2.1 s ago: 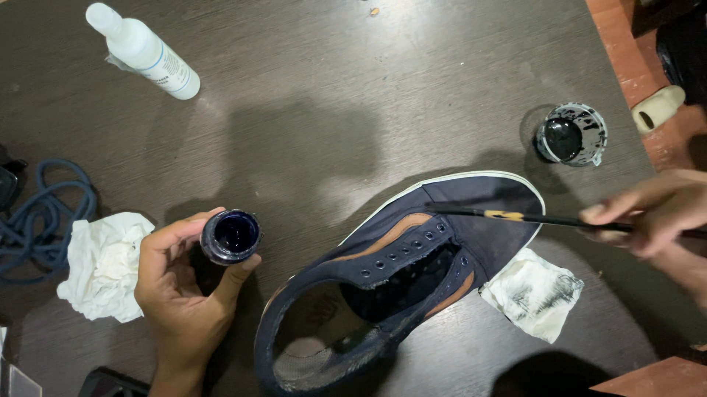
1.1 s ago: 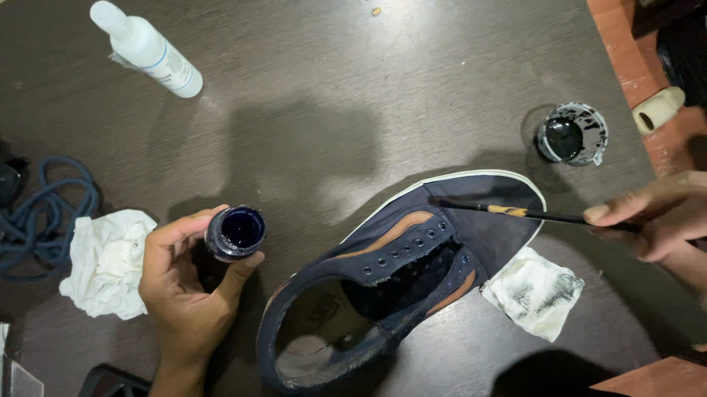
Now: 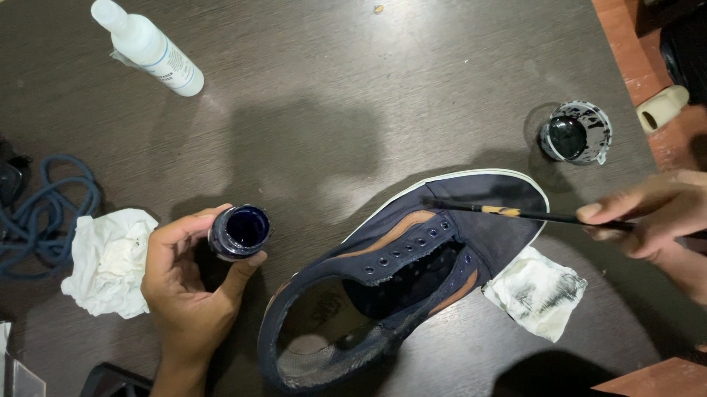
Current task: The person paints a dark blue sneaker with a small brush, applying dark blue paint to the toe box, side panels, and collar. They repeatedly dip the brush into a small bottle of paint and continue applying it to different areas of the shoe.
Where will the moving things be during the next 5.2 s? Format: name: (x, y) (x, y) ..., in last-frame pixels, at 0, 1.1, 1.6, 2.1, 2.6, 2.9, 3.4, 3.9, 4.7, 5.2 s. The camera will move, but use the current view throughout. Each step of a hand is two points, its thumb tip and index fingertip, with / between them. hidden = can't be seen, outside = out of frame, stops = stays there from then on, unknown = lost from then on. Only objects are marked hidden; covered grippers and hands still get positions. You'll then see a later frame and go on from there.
dark blue paint bottle: (232, 239) (234, 238) (240, 239) (241, 237) (245, 234) stops
thin black paintbrush: (561, 218) (587, 237) (598, 243) (618, 245) (645, 234) (660, 243) (637, 234) (636, 206) (584, 214) (574, 211)
right hand: (626, 251)/(612, 236) (637, 259)/(623, 236) (659, 274)/(650, 268) (654, 263)/(652, 250) outside outside (695, 242)/(682, 242) outside/(706, 224) (600, 227)/(639, 236) (612, 215)/(601, 214)

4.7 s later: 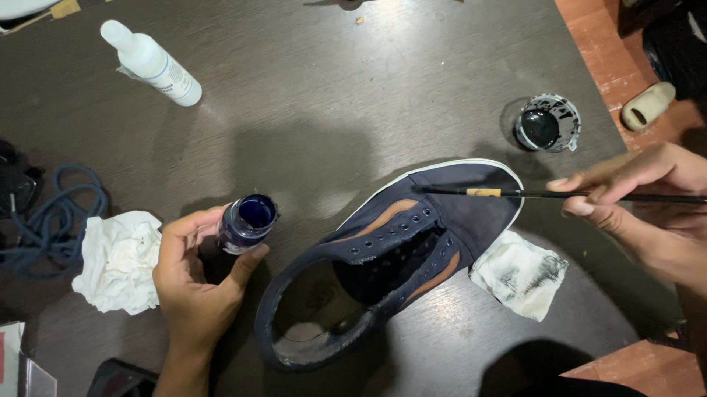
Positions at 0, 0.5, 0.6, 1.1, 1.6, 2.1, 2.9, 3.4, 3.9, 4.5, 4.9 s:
dark blue paint bottle: (240, 230) (242, 233) (242, 234) (243, 233) (244, 232) (247, 231) (244, 231) (240, 229) (239, 224) (141, 236) (124, 240)
thin black paintbrush: (552, 195) (554, 199) (567, 195) (561, 195) (559, 195) (572, 200) (567, 198) (587, 225) (689, 231) outside outside
left hand: (263, 248)/(220, 215) (264, 251)/(221, 218) (264, 251)/(220, 218) (264, 251)/(221, 218) (264, 251)/(222, 217) (265, 250)/(223, 216) (263, 252)/(220, 218) (261, 251)/(217, 219) (256, 255)/(211, 227) (197, 260)/(145, 237) (170, 263)/(147, 225)
right hand: (567, 206)/(602, 212) (588, 201)/(580, 201) (605, 200)/(589, 193) (600, 199)/(592, 187) (616, 196)/(594, 192) (620, 212)/(592, 190) (610, 201)/(622, 205) (607, 231)/(626, 242) outside outside outside

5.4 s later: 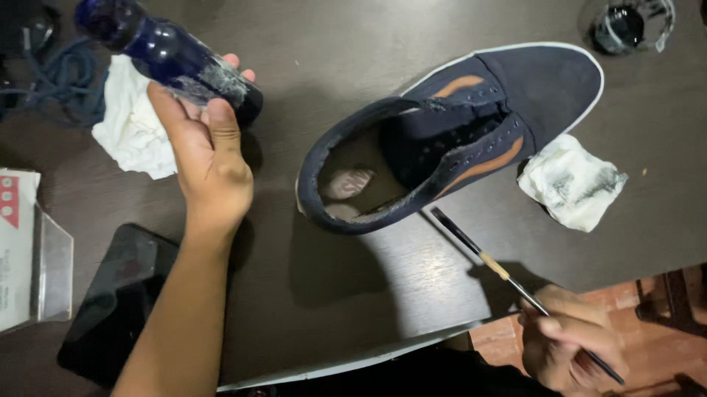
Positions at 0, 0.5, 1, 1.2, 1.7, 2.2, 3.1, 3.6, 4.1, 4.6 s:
dark blue paint bottle: (173, 60) (183, 60) (195, 56) (203, 54) (215, 57) (217, 58) (224, 61) stops
thin black paintbrush: (521, 290) (548, 286) (541, 284) (555, 270) (574, 260) (595, 246) (624, 261) (614, 257) (614, 276) (615, 281)
left hand: (218, 98)/(187, 57) (228, 103)/(190, 56) (240, 103)/(205, 59) (247, 104)/(214, 63) (257, 105)/(225, 65) (260, 108)/(225, 67) (263, 110)/(230, 68) (265, 109)/(231, 68) stops
right hand: (569, 340)/(543, 324) (589, 324)/(569, 314) (587, 327)/(565, 315) (597, 309)/(577, 296) (618, 302)/(595, 284) (638, 289)/(621, 277) (666, 315)/(634, 285) (646, 305)/(615, 279) (638, 318)/(605, 285) (634, 320)/(605, 290)

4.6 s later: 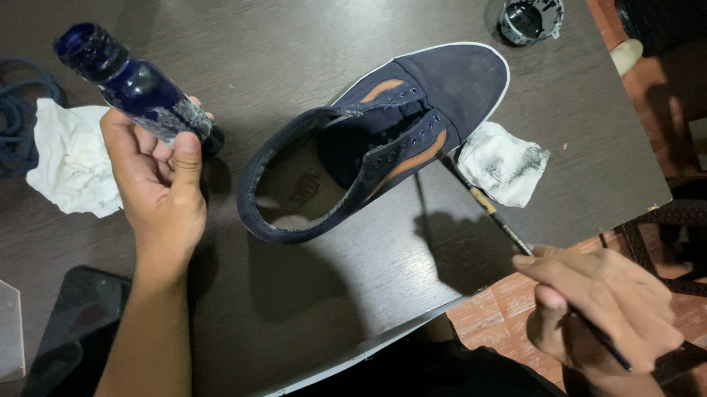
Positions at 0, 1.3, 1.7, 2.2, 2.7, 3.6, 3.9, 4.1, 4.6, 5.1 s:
thin black paintbrush: (526, 249) (502, 283) (511, 269) (504, 267) (500, 258) (535, 237) (555, 222) (536, 240) (547, 234) (593, 260)
right hand: (542, 281)/(522, 259) (515, 317)/(499, 302) (538, 308)/(514, 286) (541, 302)/(511, 281) (538, 290)/(509, 271) (579, 265)/(549, 246) (596, 238)/(566, 227) (574, 265)/(544, 253) (579, 253)/(549, 247) (613, 327)/(596, 279)

